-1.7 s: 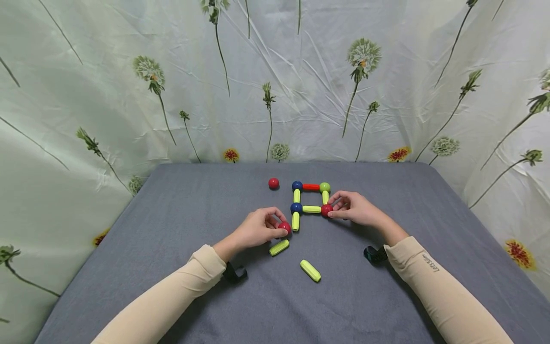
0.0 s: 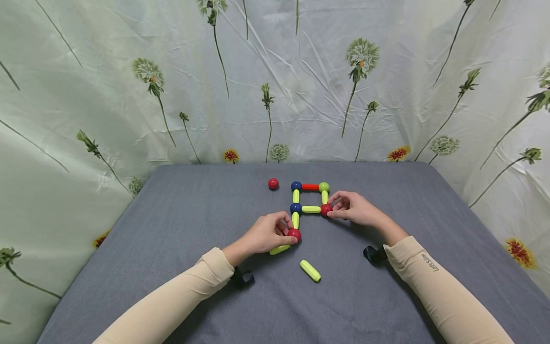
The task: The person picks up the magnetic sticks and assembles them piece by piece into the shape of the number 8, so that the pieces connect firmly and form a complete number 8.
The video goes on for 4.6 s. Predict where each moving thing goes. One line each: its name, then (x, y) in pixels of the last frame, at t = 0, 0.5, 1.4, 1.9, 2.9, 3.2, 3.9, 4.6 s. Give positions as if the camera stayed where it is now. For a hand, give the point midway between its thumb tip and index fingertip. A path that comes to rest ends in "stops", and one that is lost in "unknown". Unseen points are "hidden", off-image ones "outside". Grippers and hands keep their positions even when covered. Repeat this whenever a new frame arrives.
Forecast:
yellow-green magnetic stick: (310, 270) (310, 270) (310, 270) (310, 270) (310, 270) (310, 271) (309, 269) (315, 254)
right hand: (327, 211) (327, 210) (328, 213) (325, 231) (311, 279) (311, 279) (312, 277) (321, 260)

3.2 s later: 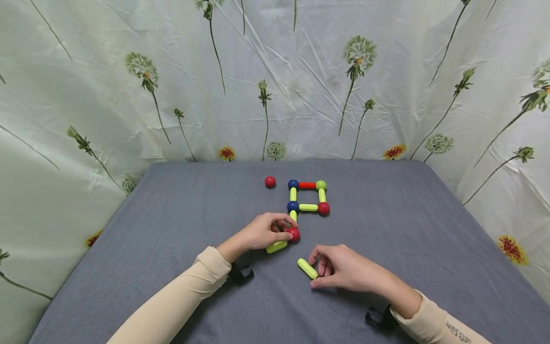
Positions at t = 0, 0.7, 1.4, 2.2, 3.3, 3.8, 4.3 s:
yellow-green magnetic stick: (308, 269) (307, 267) (313, 252) (313, 234) stops
right hand: (309, 278) (310, 275) (318, 258) (317, 239) (318, 223) (311, 192) (289, 180)

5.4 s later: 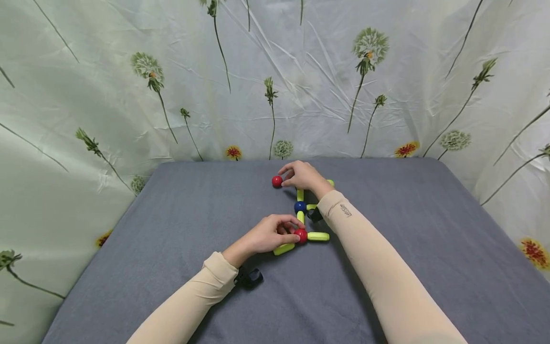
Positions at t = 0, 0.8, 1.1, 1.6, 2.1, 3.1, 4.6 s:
red magnetic ball: (277, 181) (276, 183) (279, 182) (291, 182) (299, 183) (334, 211) (338, 235)
right hand: (278, 180) (272, 184) (276, 184) (288, 183) (296, 184) (334, 214) (337, 237)

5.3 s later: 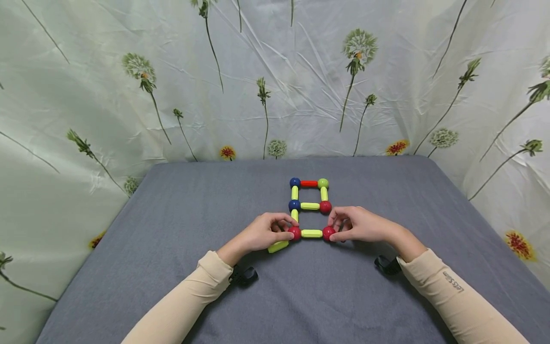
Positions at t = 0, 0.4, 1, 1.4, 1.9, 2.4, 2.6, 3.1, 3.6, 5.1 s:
left hand: (294, 233) (294, 233) (294, 232) (294, 231) (294, 229) (294, 229) (294, 229) (289, 231) (282, 239) (283, 248)
right hand: (329, 234) (329, 235) (330, 234) (330, 231) (330, 208) (325, 206) stops

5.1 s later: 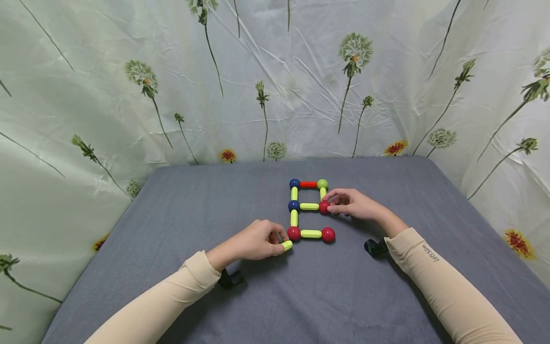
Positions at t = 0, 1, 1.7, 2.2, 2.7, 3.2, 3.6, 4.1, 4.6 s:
yellow-green magnetic stick: (284, 247) (314, 216) (321, 216) (326, 219) stops
left hand: (283, 249) (313, 215) (319, 217) (325, 220) (326, 224) (326, 224) (323, 222) (305, 208) (294, 205)

